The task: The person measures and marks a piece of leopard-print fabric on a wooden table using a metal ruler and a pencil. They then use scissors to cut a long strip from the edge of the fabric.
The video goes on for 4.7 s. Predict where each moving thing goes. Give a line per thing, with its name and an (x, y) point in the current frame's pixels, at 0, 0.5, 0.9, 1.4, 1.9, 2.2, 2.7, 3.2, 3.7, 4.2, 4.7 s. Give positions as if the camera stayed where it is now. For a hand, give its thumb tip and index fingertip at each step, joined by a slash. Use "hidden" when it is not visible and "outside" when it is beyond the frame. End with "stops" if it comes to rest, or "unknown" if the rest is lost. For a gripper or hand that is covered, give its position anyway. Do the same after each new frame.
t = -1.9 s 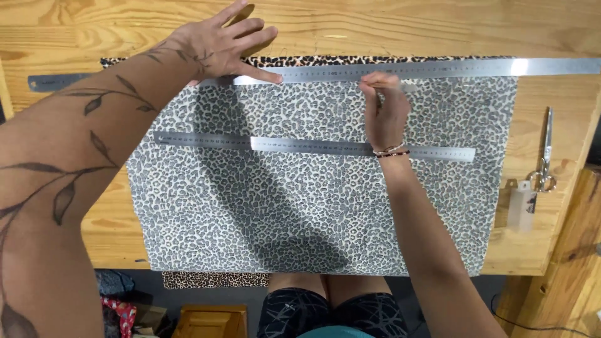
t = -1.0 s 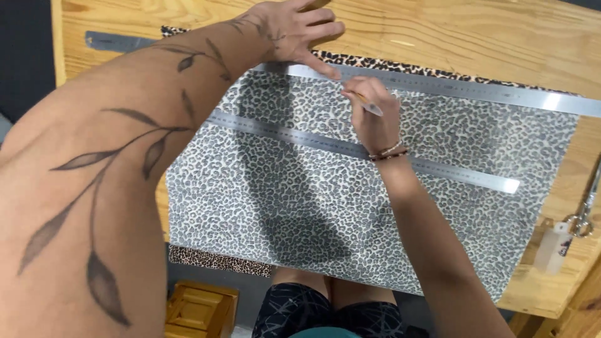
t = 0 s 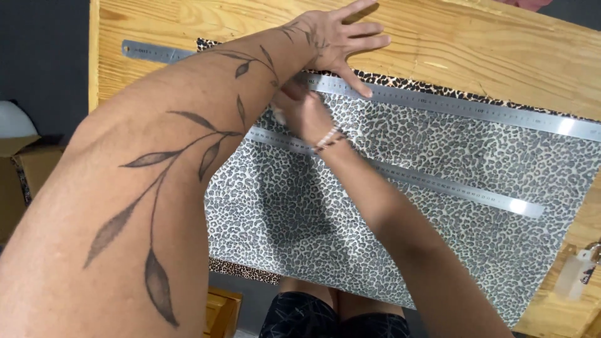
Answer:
long metal ruler: (371, 92) (371, 92) (371, 92) (371, 92) (371, 92) (371, 92) (371, 92) (371, 92) (371, 92) (403, 79) (409, 77)
pencil: (280, 108) (280, 92) (290, 83) (282, 72) (300, 71) (296, 85) (230, 88) (230, 83) (303, 112) (475, 235) (485, 261)
left hand: (328, 85)/(380, 95) (311, 77)/(377, 95) (281, 86)/(373, 79) (232, 51)/(269, 73) (211, 48)/(271, 71) (204, 50)/(265, 73) (242, 83)/(274, 32) (232, 85)/(272, 65) (205, 51)/(267, 70) (286, 76)/(295, 61) (415, 142)/(425, 99)
right hand: (281, 100)/(269, 92) (282, 97)/(286, 84) (294, 101)/(304, 73) (293, 93)/(300, 76) (262, 78)/(273, 83) (269, 79)/(273, 81) (206, 81)/(206, 84) (207, 77)/(210, 83) (283, 97)/(275, 95) (475, 205)/(476, 201) (492, 248)/(490, 233)

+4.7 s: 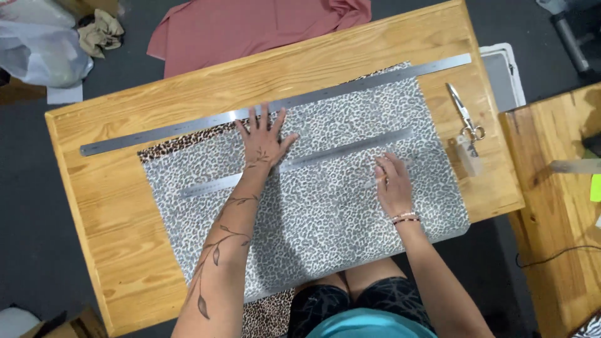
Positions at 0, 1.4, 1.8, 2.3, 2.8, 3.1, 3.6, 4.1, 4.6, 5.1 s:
leopard-print fabric: (308, 183) (316, 169) (304, 160) (309, 159) (313, 157) (316, 156) (312, 170) (347, 170) (362, 186) (375, 212)
long metal ruler: (282, 104) (205, 120) (205, 120) (205, 120) (205, 120) (205, 120) (205, 120) hidden hidden hidden
short metal ruler: (299, 163) (294, 141) (263, 158) (268, 160) (294, 181) (298, 183) (327, 234) stops
pencil: (385, 177) hidden hidden hidden (394, 136) hidden hidden hidden (500, 160) (500, 160)
metal scissors: (467, 118) (467, 118) (467, 118) (467, 118) (467, 118) (467, 118) (466, 135) (471, 135) (377, 242) (363, 251)
left hand: (296, 134)/(283, 108) (234, 150)/(211, 143) (226, 173)/(197, 168) (225, 182)/(213, 196) (260, 211)/(243, 221) (273, 217)/(258, 226) (285, 253)/(272, 263) (312, 310)/(305, 311) (327, 319)/(318, 316) (333, 329)/(323, 324)
right hand: (379, 166)/(377, 159) (410, 92)/(421, 87) (352, 42)/(351, 25) (350, 180)/(352, 150) (395, 124)/(400, 111) (481, 146)/(494, 137) (473, 153)/(481, 149) (504, 142)/(505, 142) (388, 255)/(402, 250) (366, 272)/(373, 264)

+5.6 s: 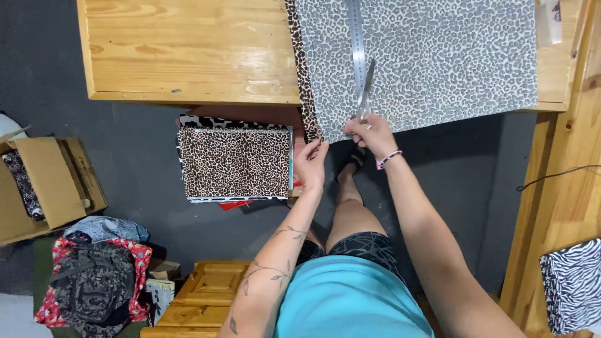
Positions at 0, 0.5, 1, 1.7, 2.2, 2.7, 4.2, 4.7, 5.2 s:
leopard-print fabric: (413, 38) (413, 45) (414, 50) (417, 70) (415, 77) (414, 73) (414, 70) (414, 68) (412, 48)
metal scissors: (364, 97) (351, 104) (358, 119) (342, 186) (335, 176) (335, 172) (334, 167) (331, 158) (332, 151)
left hand: (327, 143)/(318, 139) (312, 145)/(313, 141) (322, 135)/(311, 134) (328, 140)/(323, 137) (328, 142)/(323, 139) (328, 142)/(323, 140) (327, 143)/(324, 140) (327, 144)/(324, 142) (322, 114)/(307, 119)
right hand: (346, 122)/(352, 126) (340, 115)/(342, 130) (355, 140)/(343, 139) (333, 202)/(336, 209) (323, 187)/(333, 197) (322, 184)/(334, 196) (320, 176)/(336, 192) (318, 168)/(332, 186) (319, 160)/(331, 177)

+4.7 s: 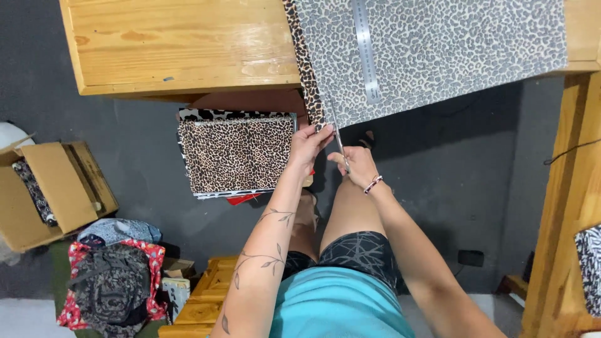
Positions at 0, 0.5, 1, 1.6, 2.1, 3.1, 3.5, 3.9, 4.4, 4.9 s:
leopard-print fabric: (427, 33) (423, 16) (419, 12) (418, 5) (419, 3) outside stops
metal scissors: (339, 141) (339, 134) (336, 125) (335, 120) (331, 99) (325, 84) (324, 77) (323, 71) (321, 64) (317, 44)
left hand: (334, 127)/(330, 125) (326, 94)/(311, 102) (320, 104)/(314, 108) (323, 101)/(319, 105) (318, 106)/(315, 109) (319, 104)/(316, 109) (319, 113)/(317, 115) (321, 111)/(318, 114) (321, 109)/(319, 113) (319, 119)/(317, 121)
right hand: (325, 153)/(342, 171) (326, 144)/(340, 162) (322, 141)/(339, 158) (321, 133)/(337, 151) (321, 112)/(334, 134) (313, 96)/(328, 121) (314, 91)/(327, 113) (310, 84)/(325, 107) (309, 76)/(319, 98) (303, 59)/(320, 85)

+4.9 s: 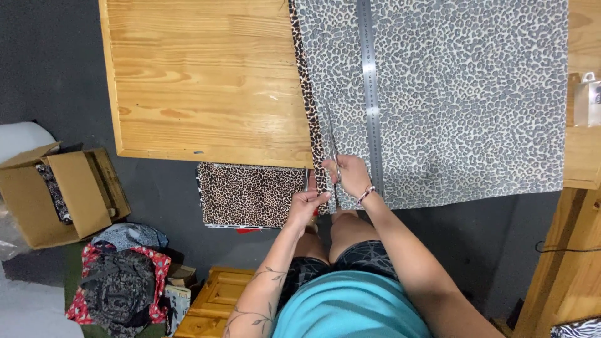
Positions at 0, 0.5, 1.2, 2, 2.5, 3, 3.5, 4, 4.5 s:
leopard-print fabric: (432, 80) (431, 80) (426, 60) stops
metal scissors: (333, 146) (332, 140) (333, 134) (331, 130) (329, 122) (328, 111) (325, 96) (324, 87) (322, 77)
left hand: (328, 195)/(326, 194) (329, 193)/(327, 192) (284, 128)/(277, 105) (316, 125)/(319, 101) (315, 125)/(320, 104) stops
right hand: (319, 159)/(332, 180) (317, 151)/(332, 174) (323, 150)/(338, 172) (317, 146)/(330, 168) (316, 136)/(328, 158) (317, 124)/(327, 144) (312, 108)/(324, 134) (311, 100)/(325, 123) (309, 90)/(324, 116)

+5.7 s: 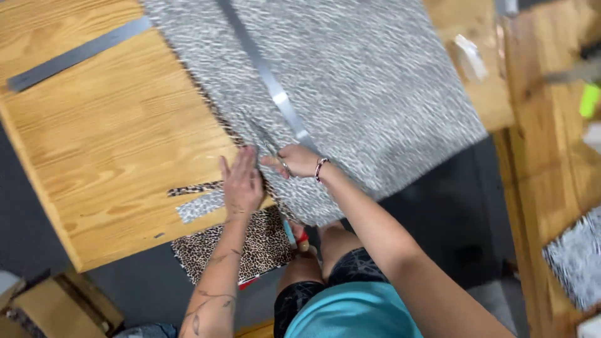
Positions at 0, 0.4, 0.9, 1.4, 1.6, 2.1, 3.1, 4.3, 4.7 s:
leopard-print fabric: (315, 66) (315, 66) (333, 119) (342, 134) (344, 135) (354, 138) (366, 152) (364, 145) (362, 141)
metal scissors: (269, 146) (337, 205) (343, 252) (347, 270) (344, 275) (341, 264) (336, 258) (331, 252) (330, 249)
left hand: (256, 170)/(257, 149) (260, 195)/(259, 174) (305, 220)/(285, 212) (314, 239)/(309, 229) (312, 235)/(305, 225) (317, 231)/(312, 228) (320, 240)/(319, 239) stops
right hand: (270, 166)/(281, 178) (328, 217)/(336, 232) (335, 270)/(343, 278) (343, 289)/(353, 296) (340, 294)/(350, 299) (339, 288)/(350, 287) (329, 278)/(341, 277) (323, 269)/(338, 272) (324, 268)/(338, 271)

